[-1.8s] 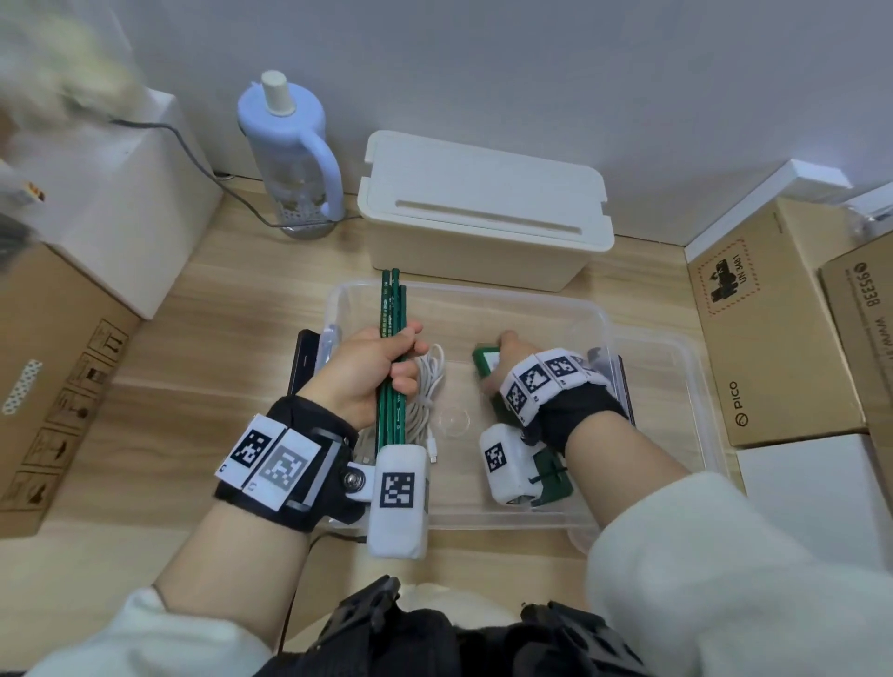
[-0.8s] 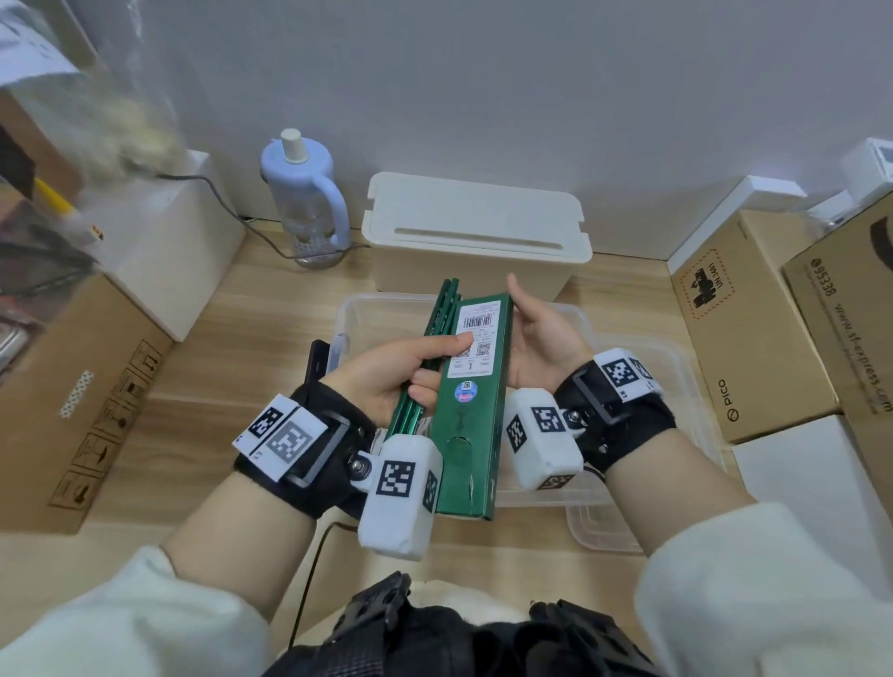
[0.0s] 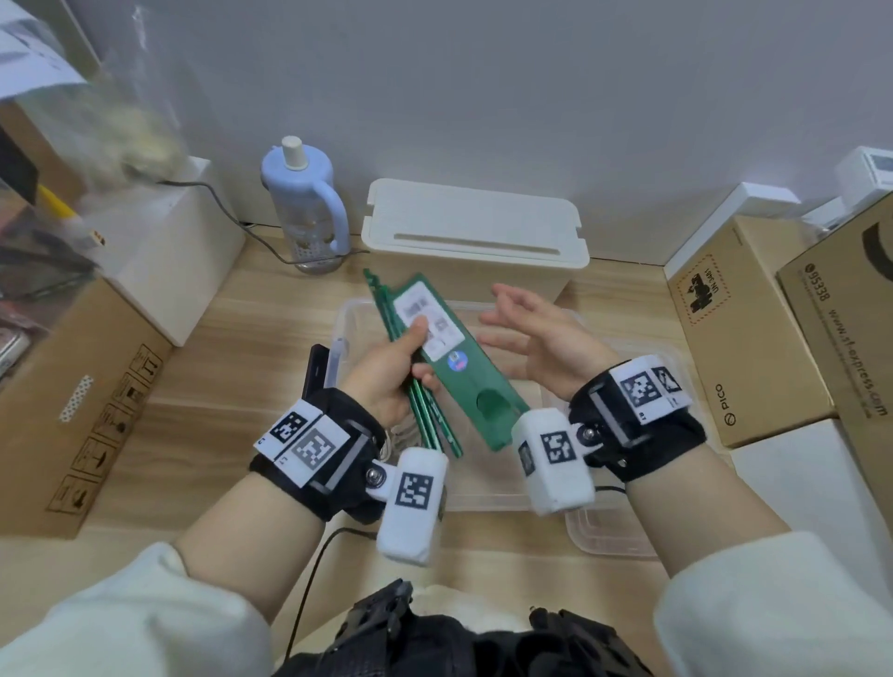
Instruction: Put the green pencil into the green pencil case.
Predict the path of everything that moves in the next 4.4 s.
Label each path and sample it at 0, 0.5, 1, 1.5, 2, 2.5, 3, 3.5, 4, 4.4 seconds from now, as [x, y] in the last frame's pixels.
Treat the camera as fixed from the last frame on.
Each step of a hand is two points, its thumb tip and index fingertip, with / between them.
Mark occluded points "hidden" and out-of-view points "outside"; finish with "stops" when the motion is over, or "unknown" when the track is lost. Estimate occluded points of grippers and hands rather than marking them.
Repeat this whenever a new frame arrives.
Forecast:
bunch of green pencils: [410, 366] [377, 325] [534, 219] [461, 252] [461, 228] [443, 269] [454, 332] [451, 351] [428, 324] [436, 332]
green pencil case: [458, 363] [425, 293] [384, 313] [423, 334] [442, 327] [402, 283] [313, 246] [340, 250] [336, 254] [342, 269]
left hand: [427, 320]/[442, 333] [378, 280]/[397, 281] [341, 278]/[364, 283] [408, 305]/[435, 302] [476, 342]/[496, 325] [400, 268]/[461, 273] [320, 254]/[380, 252] [360, 255]/[404, 263] [409, 274]/[400, 263] [391, 271]/[405, 274]
right hand: [494, 300]/[486, 290] [422, 379]/[434, 390] [533, 312]/[524, 335] [474, 337]/[449, 326] [484, 308]/[477, 314] [472, 335]/[469, 340] [498, 381]/[517, 399] [472, 398]/[499, 415] [465, 358]/[479, 349] [468, 346]/[476, 343]

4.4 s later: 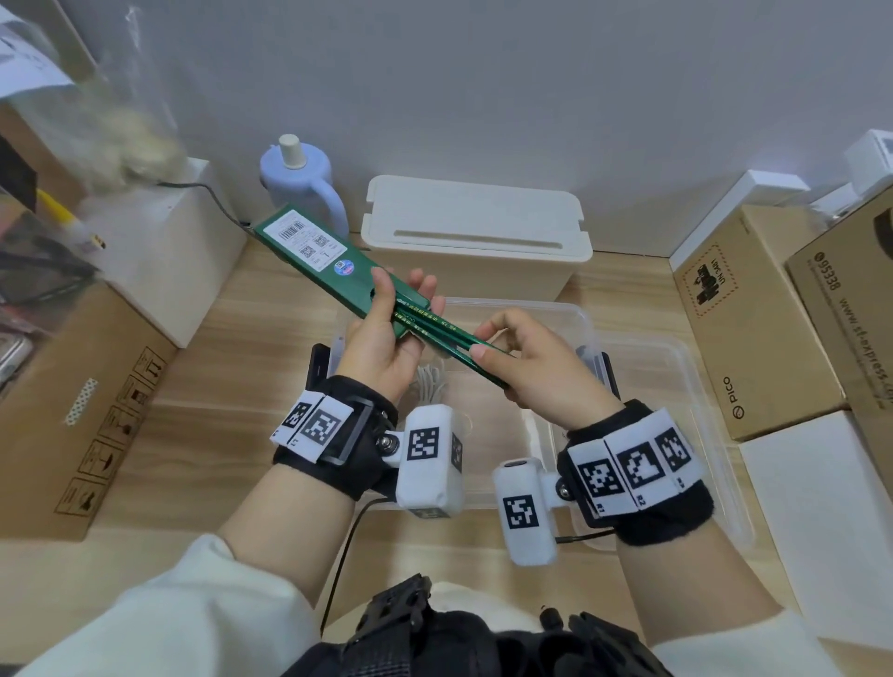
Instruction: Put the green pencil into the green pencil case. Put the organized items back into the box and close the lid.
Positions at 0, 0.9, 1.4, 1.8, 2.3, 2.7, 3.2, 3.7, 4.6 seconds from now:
bunch of green pencils: [435, 329] [459, 316] [463, 325] hidden hidden hidden hidden hidden hidden
green pencil case: [339, 268] [436, 283] [452, 284] [465, 281] [514, 379] [541, 430] stops
clear plastic lid: [664, 412] [664, 412] [664, 412] [664, 412] [664, 412] [664, 412] [664, 412] [769, 482] [481, 418]
left hand: [389, 269]/[404, 272] [412, 276]/[483, 296] [425, 278]/[491, 300] [444, 286]/[503, 300] [507, 424]/[521, 411] [539, 445]/[541, 463] [564, 412]/[560, 408] [554, 539]/[581, 435] [342, 385]/[351, 348]
right hand: [468, 343]/[476, 340] [460, 339]/[472, 304] [485, 318]/[489, 287] [480, 340]/[486, 275] [545, 365]/[557, 323] [602, 427]/[605, 370] [639, 402]/[643, 381] [717, 487]/[741, 467] [509, 505]/[517, 467]

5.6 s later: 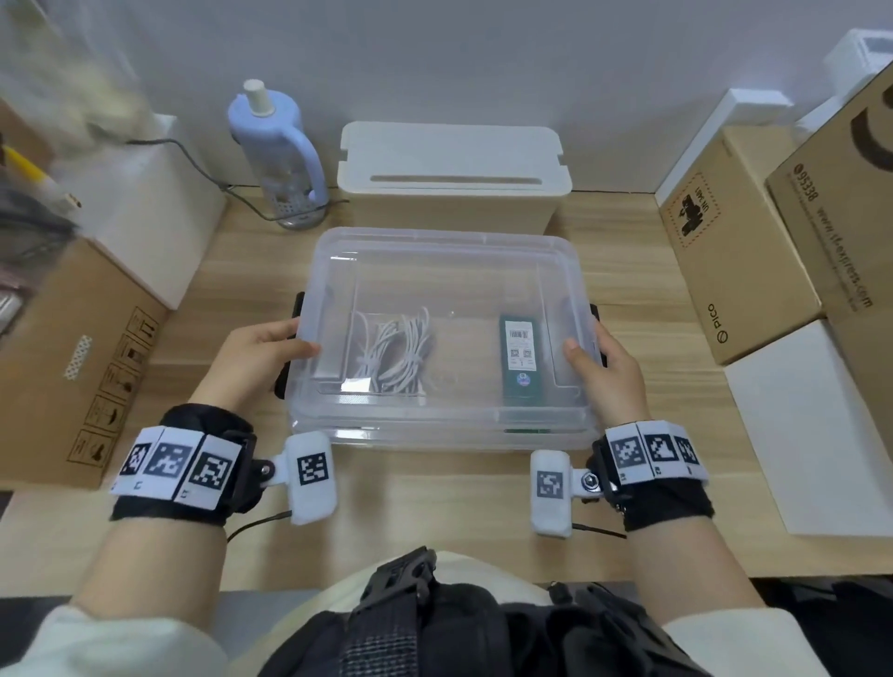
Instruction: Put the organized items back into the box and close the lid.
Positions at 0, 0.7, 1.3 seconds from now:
clear plastic lid: [444, 329] [462, 309] [459, 300]
clear plastic storage box: [444, 350] [462, 327] [460, 319]
left hand: [318, 349]/[329, 320] [345, 334]/[360, 311] [344, 301]/[329, 299]
right hand: [565, 339]/[577, 312] [582, 320]/[591, 297] [572, 318]/[624, 287]

